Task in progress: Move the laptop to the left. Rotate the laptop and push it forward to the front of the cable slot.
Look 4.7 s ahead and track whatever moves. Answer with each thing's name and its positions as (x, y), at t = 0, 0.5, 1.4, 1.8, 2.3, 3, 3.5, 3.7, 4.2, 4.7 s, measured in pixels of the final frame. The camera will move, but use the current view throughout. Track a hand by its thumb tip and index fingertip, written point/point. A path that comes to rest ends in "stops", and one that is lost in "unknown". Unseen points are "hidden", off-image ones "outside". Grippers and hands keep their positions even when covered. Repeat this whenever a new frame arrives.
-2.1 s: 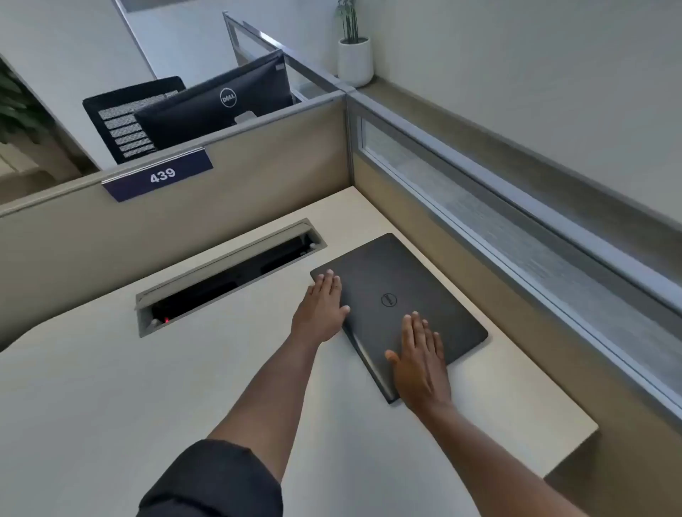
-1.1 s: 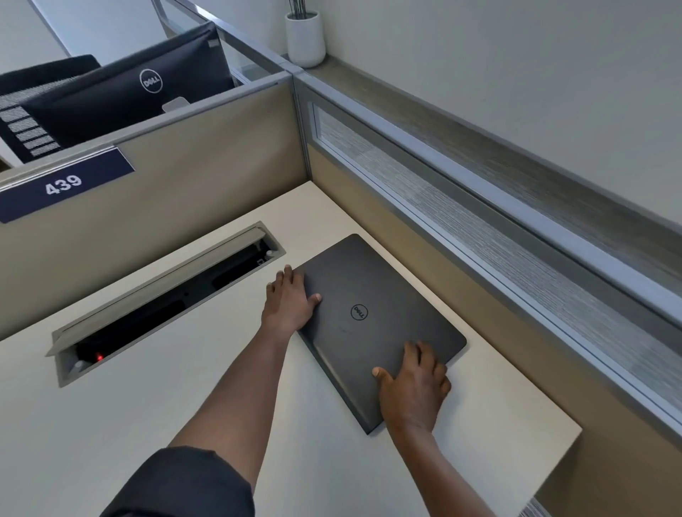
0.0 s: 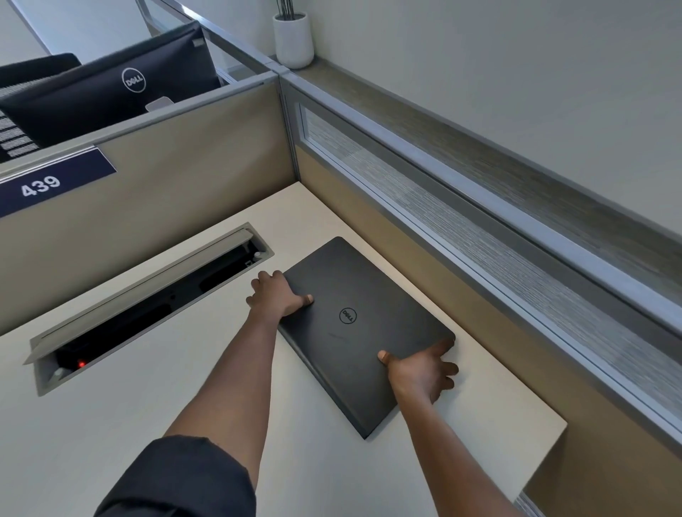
dark grey Dell laptop: (348, 317) (332, 335) (216, 404) (186, 420) (186, 418) (181, 422) (180, 423) (179, 424) (179, 424) (184, 420)
left hand: (312, 298)/(277, 283) (287, 326)/(244, 313) (152, 472)/(103, 505) (127, 502)/outside (129, 502)/outside outside outside outside (199, 512)/(211, 516) (214, 487)/(214, 501)
right hand: (380, 356)/(447, 348) (380, 359)/(429, 359) (265, 369)/(297, 336) (236, 376)/(265, 341) (236, 371)/(262, 335) (267, 397)/(288, 373) (270, 400)/(289, 379) (269, 401)/(289, 376) (185, 379)/(185, 348) (175, 377)/(177, 351)

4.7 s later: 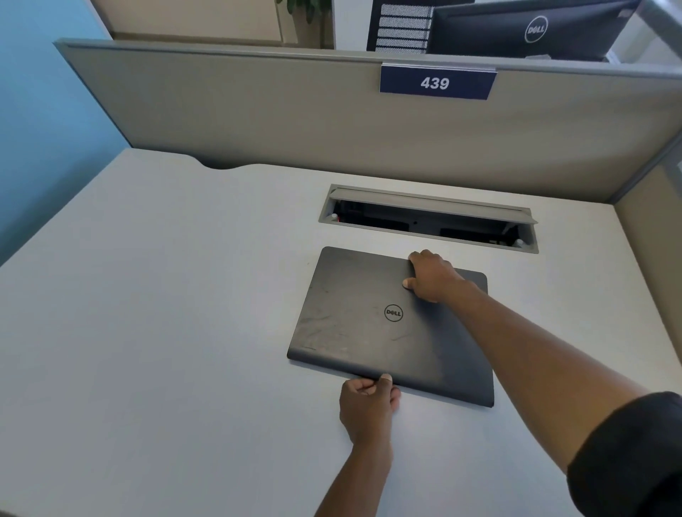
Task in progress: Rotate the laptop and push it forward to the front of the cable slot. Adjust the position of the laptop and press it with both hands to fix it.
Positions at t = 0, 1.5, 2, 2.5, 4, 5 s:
dark grey Dell laptop: (393, 314) (401, 298) (390, 293) (390, 296) stops
left hand: (387, 378)/(378, 386) (352, 278)/(339, 268) (365, 242)/(372, 228) (385, 248)/(398, 238) (381, 285)/(385, 262) (315, 358)/(300, 307)
right hand: (404, 281)/(415, 265) (437, 327)/(451, 340) (424, 358)/(410, 367) (394, 362)/(377, 378) (401, 377)/(396, 383) (465, 388)/(482, 364)

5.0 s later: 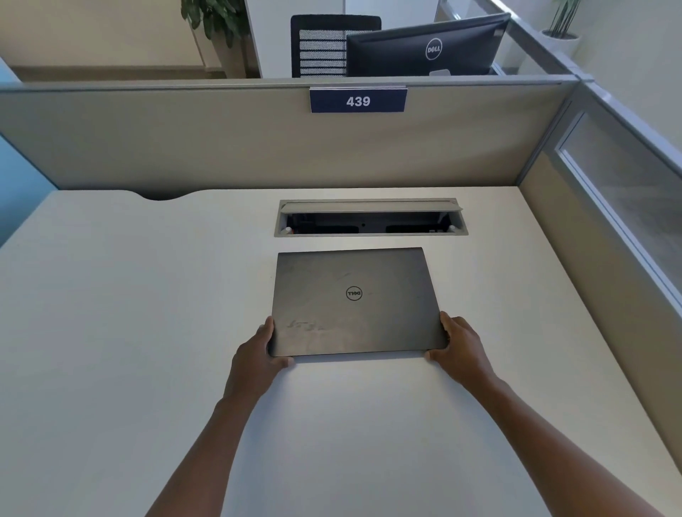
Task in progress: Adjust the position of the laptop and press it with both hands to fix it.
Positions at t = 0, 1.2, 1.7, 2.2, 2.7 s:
left hand: (293, 362)/(270, 318) (286, 350)/(266, 319) (336, 301)/(330, 280) (342, 308)/(333, 282) (341, 308)/(332, 282)
right hand: (428, 358)/(438, 335) (437, 358)/(441, 349) (376, 312)/(389, 284) (363, 312)/(376, 284) (363, 312)/(376, 285)

